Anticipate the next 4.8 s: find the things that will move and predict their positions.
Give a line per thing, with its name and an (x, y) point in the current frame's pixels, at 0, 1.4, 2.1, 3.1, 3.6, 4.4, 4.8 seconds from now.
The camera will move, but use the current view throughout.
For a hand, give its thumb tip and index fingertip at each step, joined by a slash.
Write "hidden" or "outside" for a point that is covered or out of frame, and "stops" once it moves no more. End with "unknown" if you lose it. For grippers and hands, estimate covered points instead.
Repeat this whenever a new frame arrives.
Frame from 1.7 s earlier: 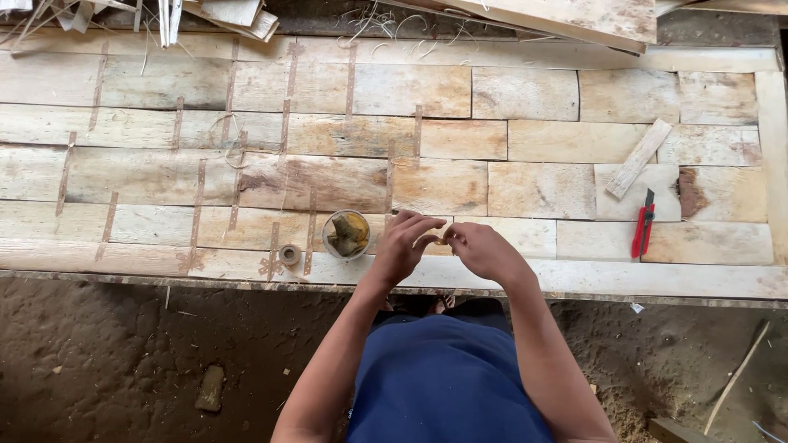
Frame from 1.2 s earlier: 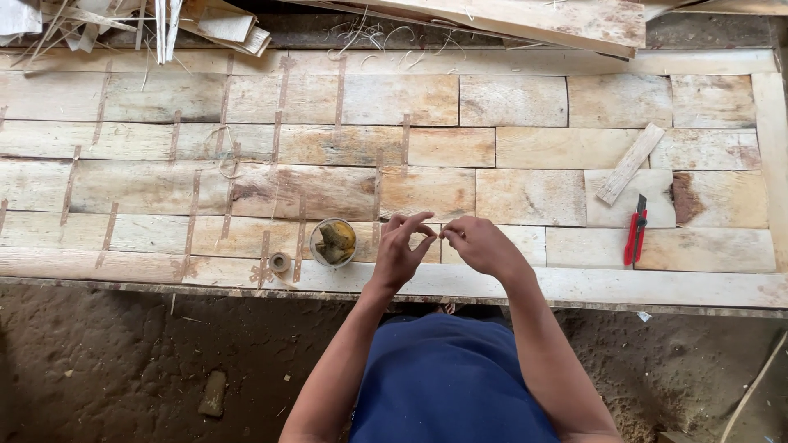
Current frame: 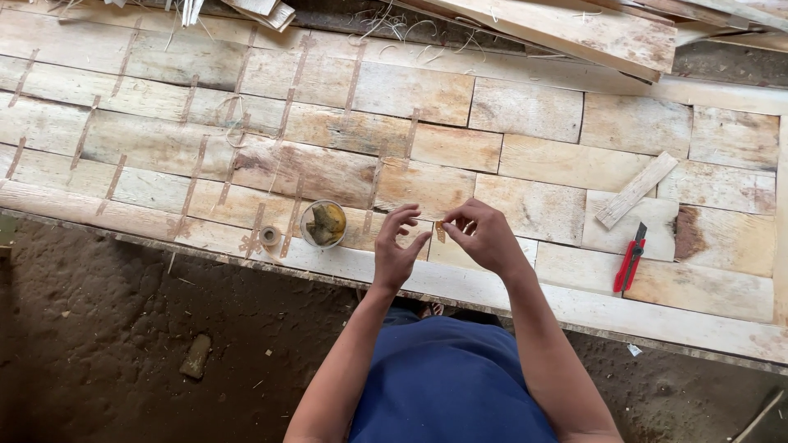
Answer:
brown perforated tape strip: (440, 231) (435, 233) (431, 251) (433, 245) stops
left hand: (432, 231)/(419, 212) (429, 267)/(420, 248) (426, 284)/(416, 274) (431, 279)/(423, 275) stops
right hand: (445, 228)/(443, 222) (447, 203)/(448, 200) (436, 222)/(438, 219) (437, 219)/(438, 216) (438, 217)/(440, 215) (437, 216)/(440, 214) (438, 216)/(444, 210)

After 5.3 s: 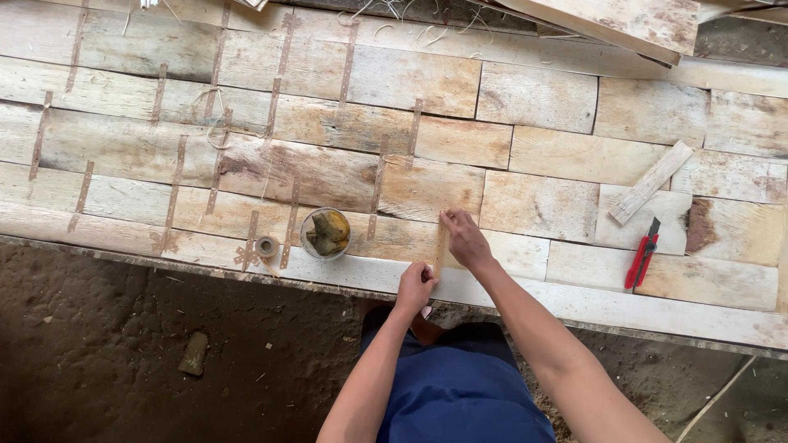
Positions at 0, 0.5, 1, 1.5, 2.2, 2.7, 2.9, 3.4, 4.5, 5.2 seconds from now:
left hand: (438, 282)/(430, 279) (437, 282)/(430, 278) (433, 283)/(428, 277) (413, 285)/(419, 264) (422, 291)/(426, 259) (422, 292)/(426, 259) (422, 291)/(426, 260) (421, 292)/(426, 261) (422, 288)/(430, 271) (419, 288)/(432, 273)
right hand: (455, 228)/(442, 216) (462, 245)/(440, 228) (462, 249)/(439, 229) (462, 249)/(438, 229) (459, 253)/(437, 232) (461, 266)/(436, 245) (461, 269)/(436, 248) (458, 284)/(433, 262) (453, 301)/(431, 286) (456, 291)/(437, 271)

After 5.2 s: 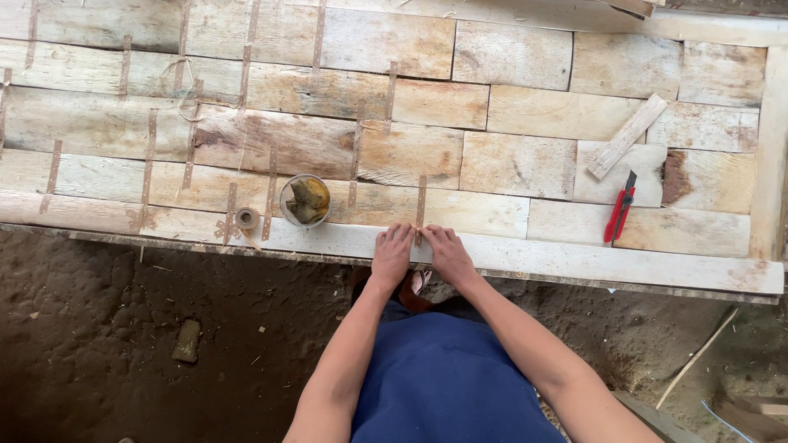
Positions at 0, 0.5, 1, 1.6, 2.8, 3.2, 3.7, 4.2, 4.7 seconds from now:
left hand: (402, 247)/(415, 232) (401, 248)/(413, 233) (402, 250)/(415, 233) (404, 243)/(415, 232) (412, 259)/(418, 242) stops
right hand: (439, 249)/(420, 230) (433, 235)/(419, 230) (437, 241)/(420, 232) (434, 232)/(421, 232) (426, 214)/(418, 182) (421, 222)/(415, 189) (423, 218)/(414, 187) (427, 235)/(416, 205) (421, 243)/(418, 212)

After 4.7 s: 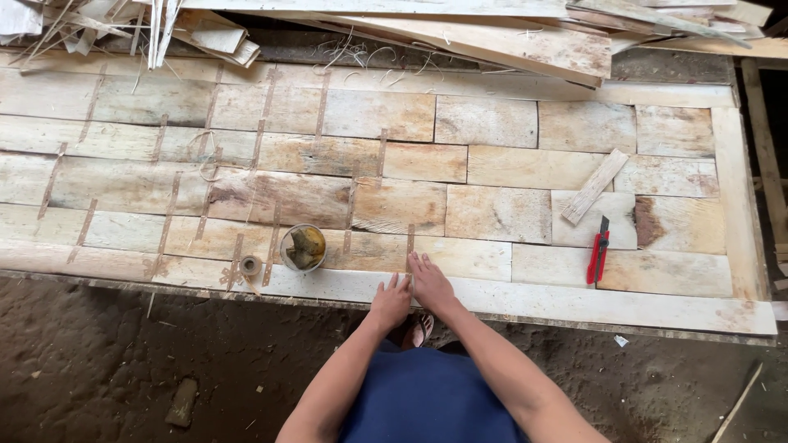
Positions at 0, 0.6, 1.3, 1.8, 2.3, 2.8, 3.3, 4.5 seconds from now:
small roll of brown tape: (250, 266) (250, 266) (250, 266) (249, 263) (254, 261) (258, 240) (276, 243) (351, 246)
clear plastic cup with sponge: (303, 249) (303, 249) (303, 249) (303, 249) (301, 247) (305, 247) (327, 255) (387, 249)
left hand: (406, 298)/(410, 289) (387, 309)/(388, 307) (242, 267)/(245, 285) (246, 267)/(235, 245) (246, 268)/(243, 249) (254, 240)/(251, 228) (273, 237)/(273, 224) (335, 229)/(358, 228)
right hand: (412, 285)/(409, 256) (414, 262)/(416, 265) (356, 238)/(359, 251) (317, 239)/(322, 247) (301, 241)/(312, 245) (315, 248)/(317, 250) (343, 256)/(343, 258) (406, 230)/(410, 233)

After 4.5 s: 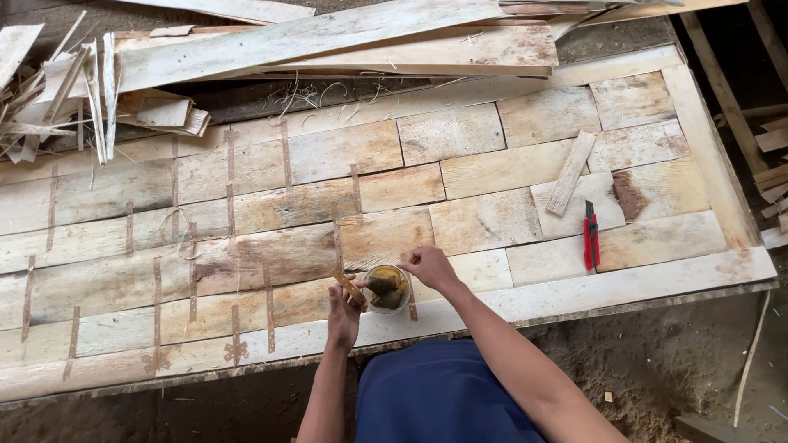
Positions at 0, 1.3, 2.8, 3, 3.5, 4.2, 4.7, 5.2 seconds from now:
small roll of brown tape: (350, 293) (390, 277) hidden hidden hidden hidden hidden hidden
brown perforated tape strip: hidden (404, 253) (410, 244) (412, 242) (418, 241) (411, 263) (414, 254) (426, 232)
left hand: (329, 285)/(352, 276) (404, 271)/(405, 268) (401, 268)/(409, 276) (404, 272)/(411, 279) (406, 273)/(414, 284) (407, 272)/(415, 282) (407, 273)/(413, 285) (419, 275)/(427, 287)
right hand: (400, 266)/(405, 268) (399, 266)/(400, 264) (404, 250)/(408, 249) (408, 248)/(411, 246) (420, 233)/(424, 232) (404, 258)/(407, 262) (413, 248)/(417, 254) (425, 224)/(426, 228)

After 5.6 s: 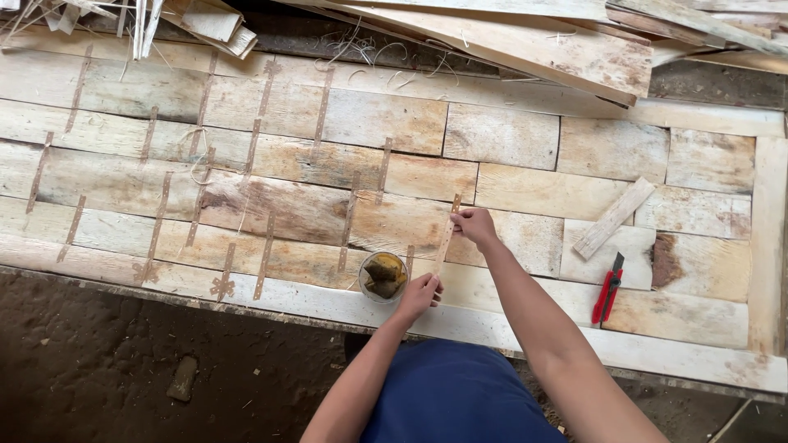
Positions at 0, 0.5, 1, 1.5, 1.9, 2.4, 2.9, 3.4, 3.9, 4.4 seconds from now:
brown perforated tape strip: (447, 236) (447, 239) (442, 258) (443, 256) (436, 260) (427, 269) (439, 236) (428, 277) (442, 251) (431, 250)
left hand: (436, 277)/(442, 289) (437, 276)/(443, 287) (432, 272)/(436, 283) (429, 275)/(425, 272) (420, 273)/(421, 270) (417, 280)/(415, 278) (406, 274)/(409, 272) (408, 279)/(409, 277) (392, 275)/(395, 272) (338, 261)/(330, 265)
right hand: (450, 214)/(451, 217) (449, 213)/(451, 224) (428, 266)/(430, 264) (429, 263)/(431, 259) (423, 270)/(425, 264) (416, 280)/(416, 275) (408, 277)/(406, 276) (409, 280)/(408, 279) (403, 276)/(404, 274) (406, 284)/(407, 275)

